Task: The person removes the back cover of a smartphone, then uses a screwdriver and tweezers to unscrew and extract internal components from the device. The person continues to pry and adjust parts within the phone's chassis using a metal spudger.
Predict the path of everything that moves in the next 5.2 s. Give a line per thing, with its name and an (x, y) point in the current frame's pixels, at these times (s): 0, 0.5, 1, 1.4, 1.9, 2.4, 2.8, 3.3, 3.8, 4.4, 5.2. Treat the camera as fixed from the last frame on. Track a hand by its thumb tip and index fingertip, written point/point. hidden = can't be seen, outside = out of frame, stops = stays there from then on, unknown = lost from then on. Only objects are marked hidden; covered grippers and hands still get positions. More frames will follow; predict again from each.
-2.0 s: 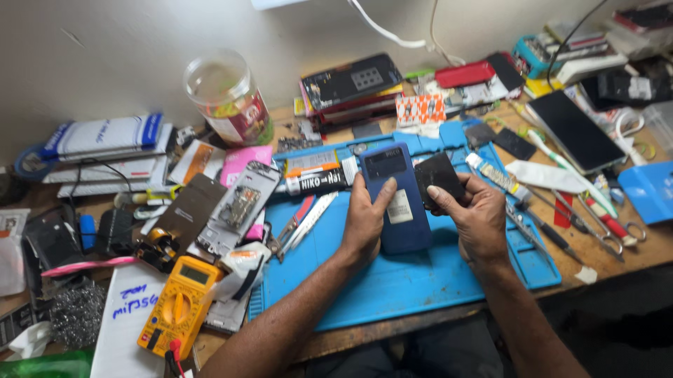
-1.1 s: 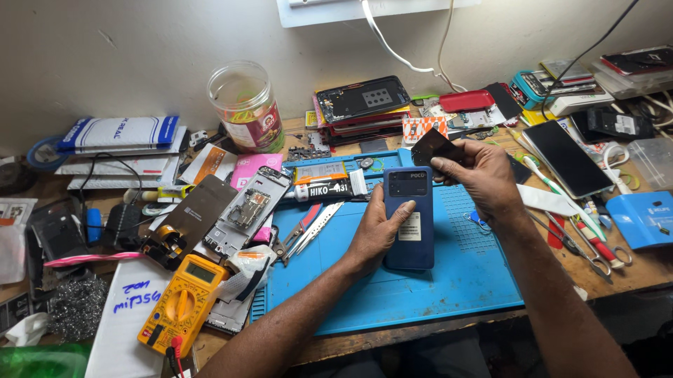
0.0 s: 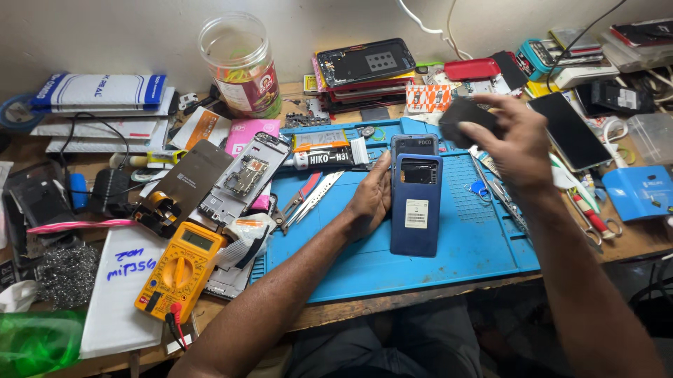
smartphone body: (414, 184) (405, 174) (404, 177) (396, 170) (406, 240) (402, 235) (402, 235) (409, 231) stops
blue phone back cover: (415, 205) (409, 203) (463, 172) (483, 147) stops
thin dark metal pry card: (466, 123) (468, 193) stops
black precision screwdriver: (555, 234) (555, 234) (555, 234) (555, 234) (555, 234) (566, 228) (573, 225) (457, 220) (420, 233) (380, 241) (390, 230)
left hand: (385, 150)/(421, 155) (374, 149)/(407, 149) (365, 154)/(393, 145) (355, 158)/(387, 143) (319, 132)/(335, 90) (359, 124)/(359, 101) (370, 267)/(376, 198) (369, 275)/(372, 205) (367, 266)/(370, 207) (375, 256)/(385, 196) (386, 247)/(399, 185)
right hand: (463, 126)/(470, 99) (422, 217)/(440, 211) (491, 200)/(496, 187) (438, 201)/(455, 160) (429, 267)/(411, 212) (527, 227)/(533, 203) (572, 220)/(572, 205) (450, 226)/(493, 179) (406, 242)/(432, 202) (385, 254)/(377, 215) (389, 246)/(382, 213)

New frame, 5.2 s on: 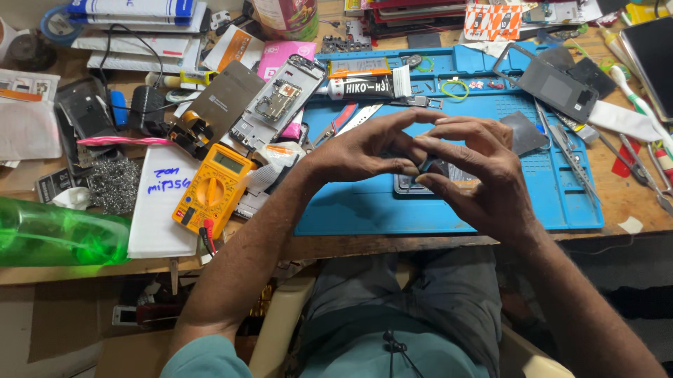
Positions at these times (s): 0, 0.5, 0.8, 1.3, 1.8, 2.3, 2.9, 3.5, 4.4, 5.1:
black precision screwdriver: (429, 160) (425, 166) (425, 166) (428, 166) (461, 155) (512, 108) (521, 112) (495, 101) (508, 106) (483, 129)
left hand: (419, 182)/(443, 118) (418, 190)/(445, 130) (419, 193)/(442, 139) (420, 189)/(442, 144) (409, 159)/(415, 144) (416, 115)/(420, 110) (392, 109)/(384, 110) (389, 108)/(392, 97) (377, 116)/(392, 123) (391, 138)/(398, 132)
right hand: (422, 181)/(421, 144) (424, 176)/(417, 146) (423, 180)/(422, 150) (424, 183)/(427, 148) (450, 168)/(491, 103) (497, 112)/(568, 72) (501, 116)/(572, 79) (473, 109)/(533, 57) (485, 110)/(546, 69) (464, 136)/(520, 90)

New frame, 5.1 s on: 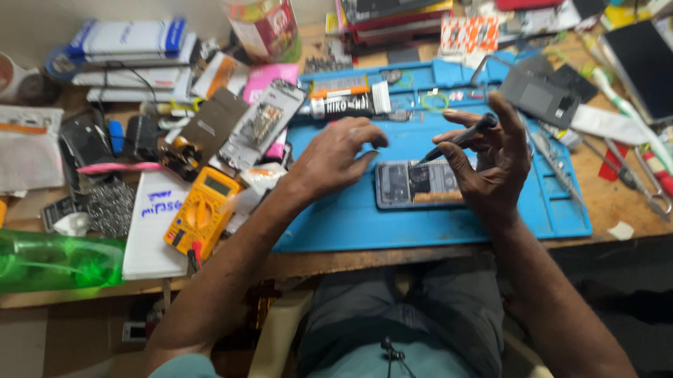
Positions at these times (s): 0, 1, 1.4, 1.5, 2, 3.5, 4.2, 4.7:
black precision screwdriver: (455, 141) (434, 176) (419, 176) (420, 180) (427, 175) (454, 159) (448, 104) (434, 140)
left hand: (373, 151)/(380, 145) (411, 192)/(418, 167) (415, 197)/(424, 148) (416, 197)/(433, 144) (428, 198)/(439, 141) (402, 166)/(402, 157) (403, 138)/(402, 133) (398, 164)/(400, 153)
right hand: (441, 147)/(489, 101) (415, 191)/(436, 148) (419, 198)/(423, 158) (422, 190)/(424, 157) (417, 196)/(428, 157) (446, 169)/(482, 116) (438, 112)/(479, 67) (426, 152)/(450, 106)

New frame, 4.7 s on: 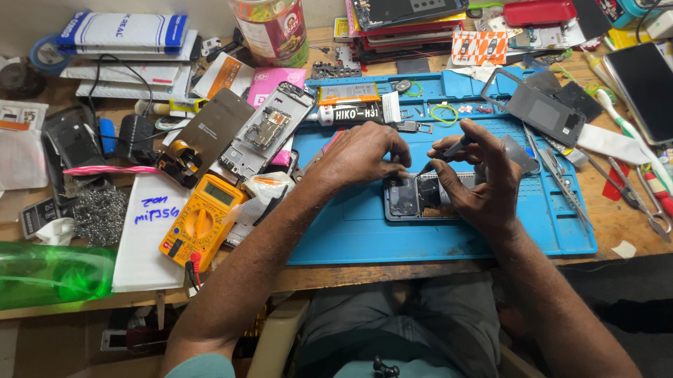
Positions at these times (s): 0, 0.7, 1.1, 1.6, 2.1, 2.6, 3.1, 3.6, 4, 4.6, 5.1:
black precision screwdriver: (445, 153) (444, 158) (439, 155) (438, 145) (436, 145) (439, 145) (438, 146) (440, 149) (457, 137) (420, 150) (411, 146)
left hand: (403, 174)/(405, 163) (412, 142)/(416, 131) (412, 147)/(422, 129) (430, 166)/(443, 104) (427, 167)/(440, 102) (426, 169)/(443, 106) (429, 170)/(449, 104) (414, 161)/(433, 115) (410, 160)/(413, 154) (383, 146)/(389, 138) (390, 155)/(410, 121)
right hand: (434, 164)/(464, 121) (425, 170)/(451, 131) (420, 167)/(442, 125) (439, 148)/(440, 115) (429, 156)/(441, 119) (430, 160)/(447, 119) (424, 170)/(445, 117) (428, 168)/(452, 110) (442, 152)/(490, 98) (412, 165)/(432, 117) (402, 164)/(412, 118)

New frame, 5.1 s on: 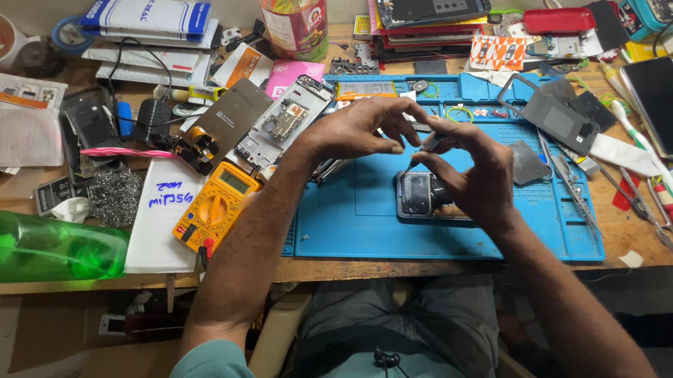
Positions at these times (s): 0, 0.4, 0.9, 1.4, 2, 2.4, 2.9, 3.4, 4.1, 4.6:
black precision screwdriver: (426, 146) (417, 141) (420, 142) (420, 142) (419, 144) (418, 145) (435, 137) (430, 165) (426, 173) (421, 175)
left hand: (403, 154)/(425, 121) (421, 168)/(436, 113) (422, 162)/(434, 105) (422, 168)/(433, 113) (412, 167)/(430, 116) (418, 170)/(425, 119) (400, 168)/(406, 156) (402, 148)/(407, 136) (406, 142)/(409, 128) (405, 149)/(418, 130)
right hand: (415, 163)/(430, 118) (416, 150)/(420, 109) (413, 159)/(423, 115) (415, 162)/(424, 122) (411, 164)/(423, 121) (410, 164)/(425, 111) (426, 150)/(450, 96) (418, 181)/(433, 136) (415, 185)/(434, 145) (411, 192)/(418, 146)

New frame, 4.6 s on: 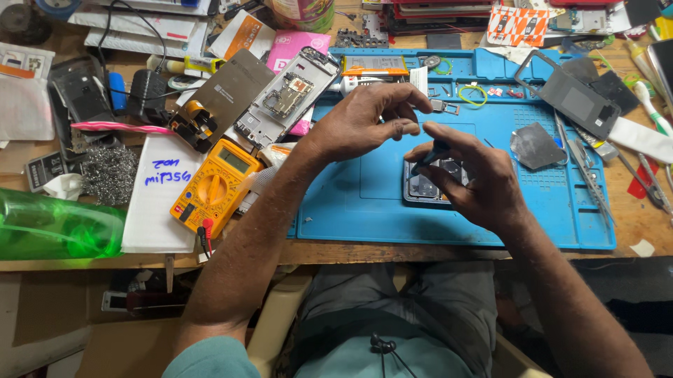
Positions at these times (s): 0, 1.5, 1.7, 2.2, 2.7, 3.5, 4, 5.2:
black precision screwdriver: (431, 156) (430, 148) (429, 150) (431, 148) (438, 150) (452, 140) (508, 142) (449, 162)
left hand: (415, 129)/(429, 109) (417, 178)/(452, 113) (419, 181)/(452, 119) (419, 175)/(447, 112) (411, 132)/(426, 102) (401, 154)/(417, 138) (411, 194)/(423, 147) (399, 208)/(422, 152)
right hand: (420, 175)/(430, 126) (426, 166)/(436, 118) (426, 168)/(434, 121) (422, 167)/(438, 118) (420, 170)/(454, 108) (436, 156)/(484, 99) (481, 152)/(563, 115) (433, 177)/(469, 138)

